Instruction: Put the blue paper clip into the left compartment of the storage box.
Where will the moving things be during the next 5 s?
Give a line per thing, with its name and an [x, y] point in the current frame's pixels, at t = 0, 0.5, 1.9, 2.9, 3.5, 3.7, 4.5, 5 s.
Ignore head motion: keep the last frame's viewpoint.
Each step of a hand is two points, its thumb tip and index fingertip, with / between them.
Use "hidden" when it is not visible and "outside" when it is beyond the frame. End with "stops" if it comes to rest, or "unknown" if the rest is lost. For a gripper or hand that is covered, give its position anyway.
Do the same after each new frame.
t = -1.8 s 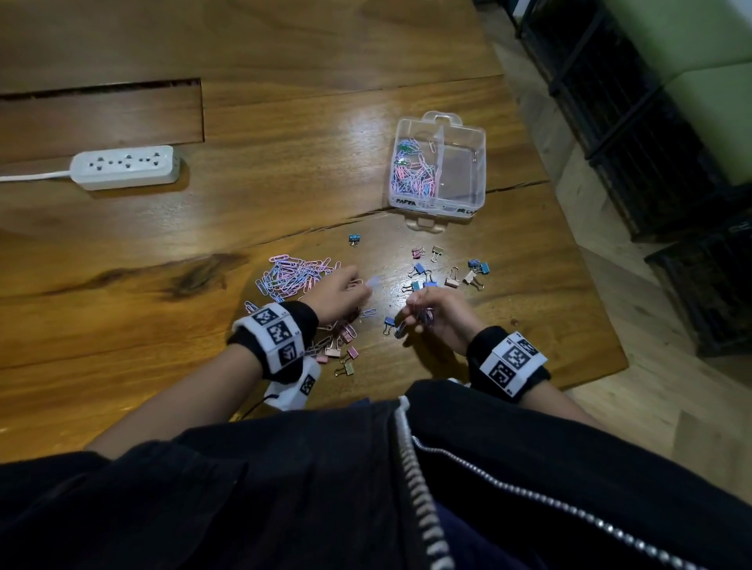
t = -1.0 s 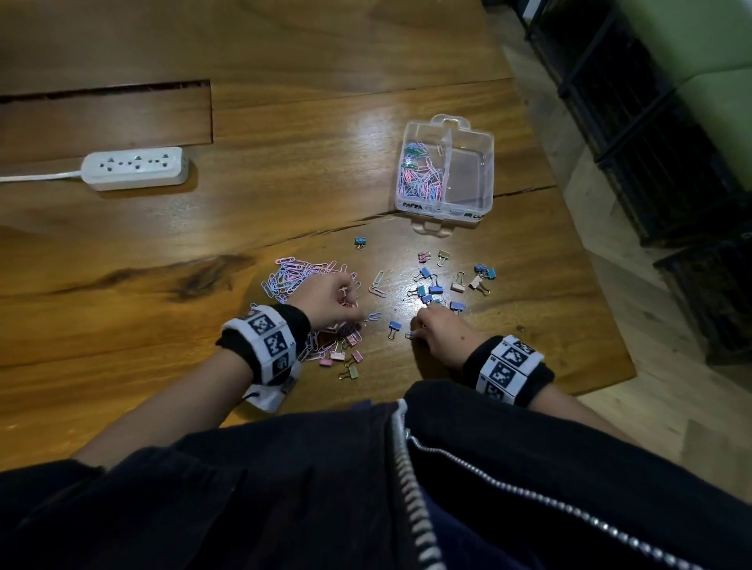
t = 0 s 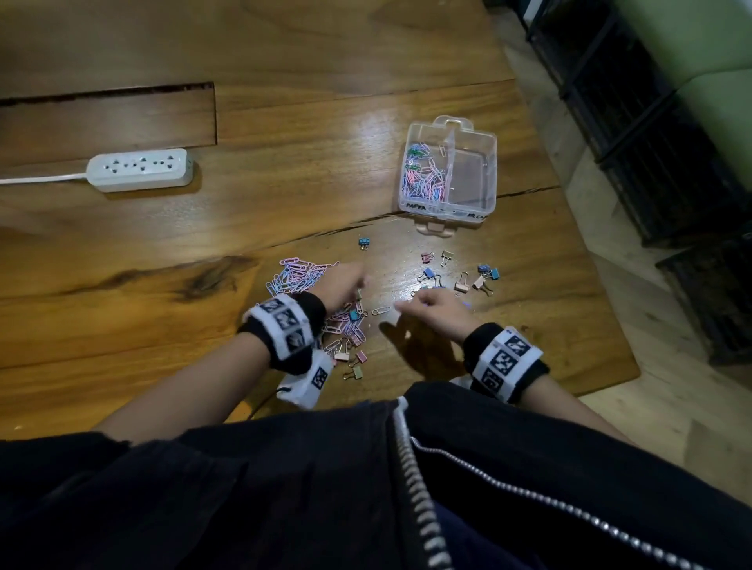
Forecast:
pile of pink and blue paper clips: [317, 300] [320, 311] [335, 316] [319, 311] [339, 308] [344, 305] [344, 305] [342, 312]
left hand: [366, 273]/[366, 290] [337, 278]/[338, 296] [344, 274]/[336, 283] [328, 354]/[316, 307] [331, 303]/[316, 305] [351, 245]/[339, 257] [431, 154]/[444, 150] [325, 292]/[316, 249]
right hand: [394, 301]/[409, 315] [370, 309]/[380, 291] [421, 287]/[411, 278] [368, 311]/[371, 313] [423, 182]/[417, 192] [429, 150]/[431, 156] [419, 271]/[412, 270] [408, 305]/[404, 296]

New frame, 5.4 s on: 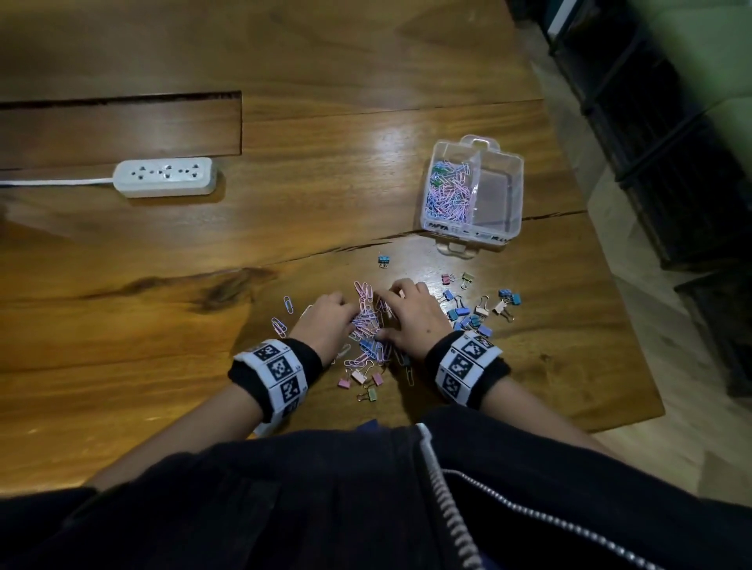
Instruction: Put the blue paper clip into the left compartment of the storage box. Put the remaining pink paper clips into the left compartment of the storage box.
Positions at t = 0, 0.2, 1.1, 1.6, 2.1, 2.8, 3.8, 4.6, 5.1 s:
pile of pink and blue paper clips: [367, 328] [368, 329] [356, 338] [357, 336] [341, 338] [355, 337] [328, 327] [386, 331] [386, 331]
small bunch of pink paper clips: hidden hidden [413, 303] hidden hidden [400, 303] hidden hidden [455, 188]
left hand: [357, 317]/[361, 301] [362, 314]/[363, 303] [317, 311]/[300, 308] [343, 334]/[327, 327] [314, 302]/[308, 308] [329, 357]/[303, 318] [332, 278]/[326, 298] [484, 146]/[469, 164] [346, 258]/[347, 241]
right hand: [374, 331]/[374, 285] [386, 317]/[382, 303] [413, 288]/[415, 297] [367, 305]/[368, 293] [360, 316]/[357, 309] [402, 273]/[387, 284] [357, 325]/[351, 315] [475, 214]/[475, 226] [467, 174]/[453, 171]

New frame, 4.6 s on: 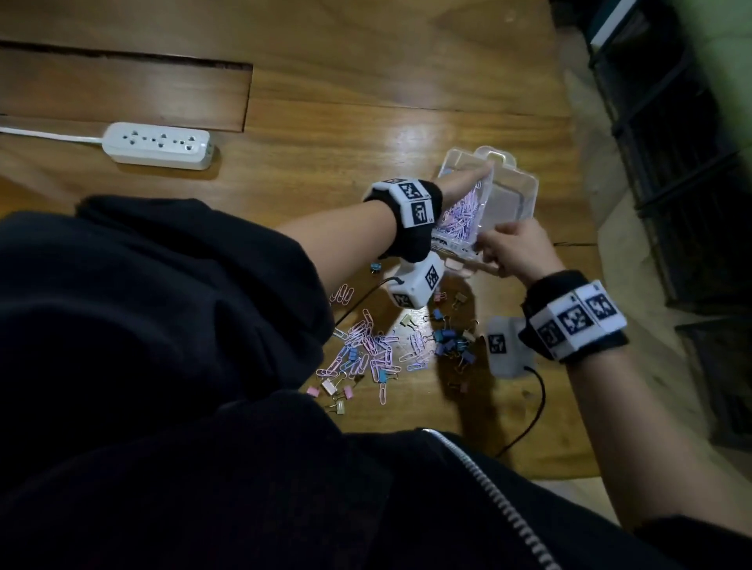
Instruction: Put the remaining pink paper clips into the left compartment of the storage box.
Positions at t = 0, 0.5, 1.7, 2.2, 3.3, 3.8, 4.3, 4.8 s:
pink binder clip: [348, 391] [348, 391] [347, 393] hidden hidden [431, 285] stops
left hand: [497, 165]/[479, 180] [334, 261]/[339, 242] [338, 424]/[358, 373] [339, 409]/[340, 398] [402, 304]/[406, 280] [337, 419]/[346, 406] [331, 417]/[336, 414] [422, 313]/[428, 304]
right hand: [477, 236]/[473, 249] [476, 190]/[462, 184] [443, 313]/[446, 302] [378, 387]/[378, 369] [378, 384]/[381, 368] [430, 349]/[435, 349] [400, 364]/[403, 345] [453, 329]/[453, 332]

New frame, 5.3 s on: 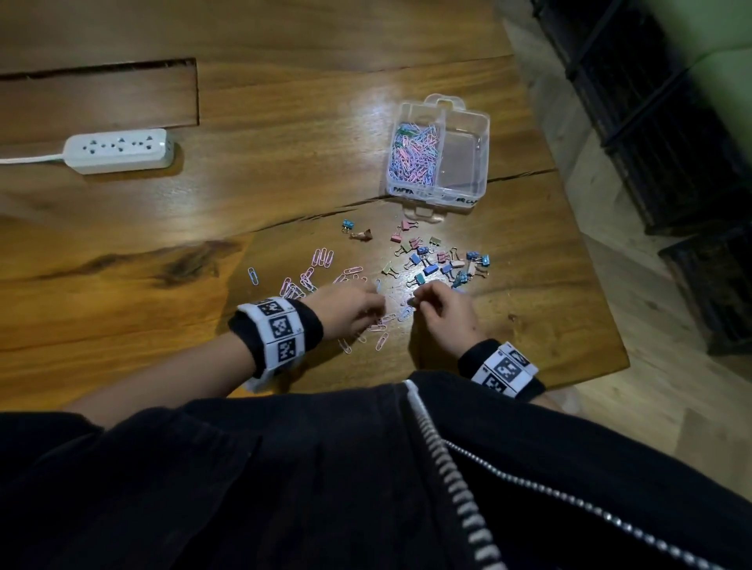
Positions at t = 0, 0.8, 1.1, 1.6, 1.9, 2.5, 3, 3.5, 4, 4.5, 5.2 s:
pile of pink and blue paper clips: [353, 294] [334, 307] [326, 312] [351, 316] [356, 313] [328, 325] [325, 324] [326, 318] [346, 326] [347, 323] [325, 326]
bunch of pink and blue paper clips: hidden hidden hidden hidden hidden [332, 281] [310, 289] hidden hidden hidden [384, 201]
small bunch of pastel paper clips: hidden hidden hidden hidden hidden hidden hidden [360, 289] [386, 297] [389, 312] [406, 234]
left hand: [381, 310]/[387, 306] [275, 345]/[267, 297] [317, 328]/[318, 292] [366, 313]/[352, 268] [358, 304]/[364, 287] [330, 268]/[339, 270] [324, 261]/[326, 274] [334, 345]/[310, 271] [337, 325]/[329, 313] [336, 295]/[327, 298] [393, 190]/[395, 196]
right hand: [425, 299]/[414, 291] [388, 319]/[378, 294] [349, 299]/[343, 274] [368, 350]/[380, 288] [362, 336]/[364, 277] [372, 292]/[373, 292] [329, 337]/[335, 286] [355, 290]/[356, 290] [379, 275]/[371, 284] [365, 323]/[392, 306] [394, 280]/[401, 291]

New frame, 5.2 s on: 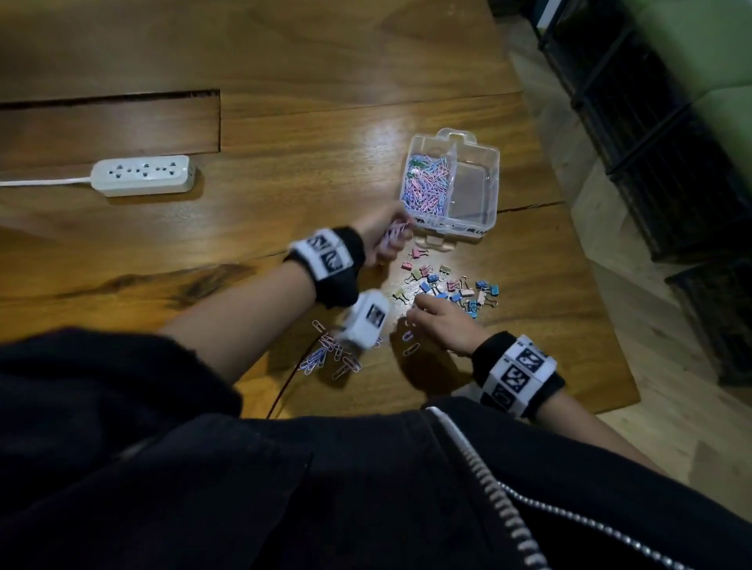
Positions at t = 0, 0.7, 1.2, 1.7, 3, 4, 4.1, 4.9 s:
pile of pink and blue paper clips: [331, 355] [331, 355] [345, 346] [358, 342] [358, 352] stops
bunch of pink and blue paper clips: [396, 232] [424, 188] stops
small bunch of pastel paper clips: [418, 265] [436, 190] [425, 189] hidden hidden hidden hidden hidden
left hand: [406, 222]/[408, 229] [387, 210]/[386, 203] [341, 370]/[341, 302] [369, 360]/[357, 314] [335, 352]/[322, 347] [360, 379]/[352, 372] [358, 377]/[351, 373] [367, 342]/[358, 322]
right hand: [404, 309]/[412, 321] [433, 184]/[434, 187] [411, 322]/[407, 291] [366, 359]/[368, 318] [404, 320]/[395, 319] [385, 354]/[390, 349] [384, 350]/[389, 348] [414, 304]/[415, 325]

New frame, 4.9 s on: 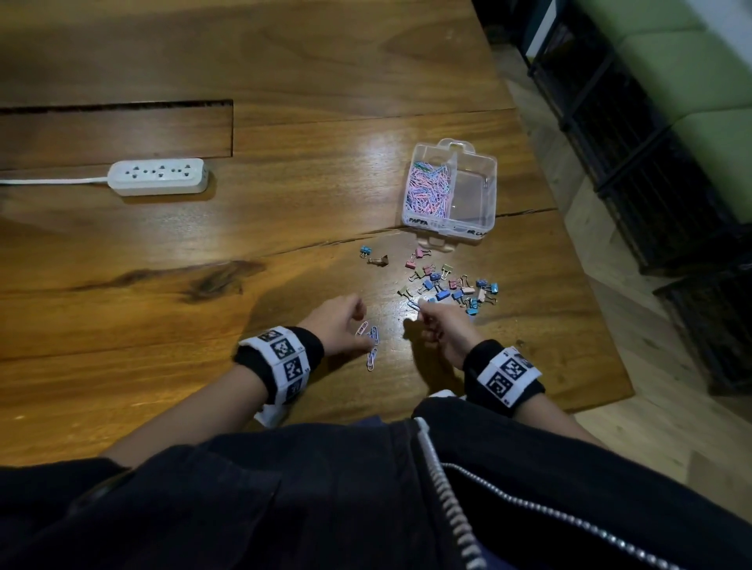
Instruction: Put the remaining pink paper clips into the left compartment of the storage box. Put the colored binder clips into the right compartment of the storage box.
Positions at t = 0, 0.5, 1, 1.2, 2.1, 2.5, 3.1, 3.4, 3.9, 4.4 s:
pile of pink and blue paper clips: [370, 341] [372, 344] [376, 344] [373, 352] [373, 352] [370, 356] [338, 336] [337, 339] [398, 226] [427, 185]
small bunch of pastel paper clips: hidden hidden [415, 320] [410, 321] [389, 324] hidden hidden hidden [448, 306] [440, 187]
left hand: [374, 335]/[365, 317] [365, 309]/[361, 319] [372, 338]/[362, 327] [371, 330]/[359, 333] [354, 327]/[348, 339] [336, 331]/[338, 337] [347, 339]/[338, 322] [341, 339]/[331, 344] [409, 212]/[416, 215] [402, 198]/[412, 187]
right hand: [419, 298]/[421, 316] [404, 310]/[411, 311] [410, 312]/[396, 309] [386, 309]/[396, 322] [395, 326]/[381, 321] [365, 329]/[374, 342] [369, 358]/[359, 345] [371, 358]/[377, 349] [448, 301]/[439, 310] [441, 175]/[438, 176]

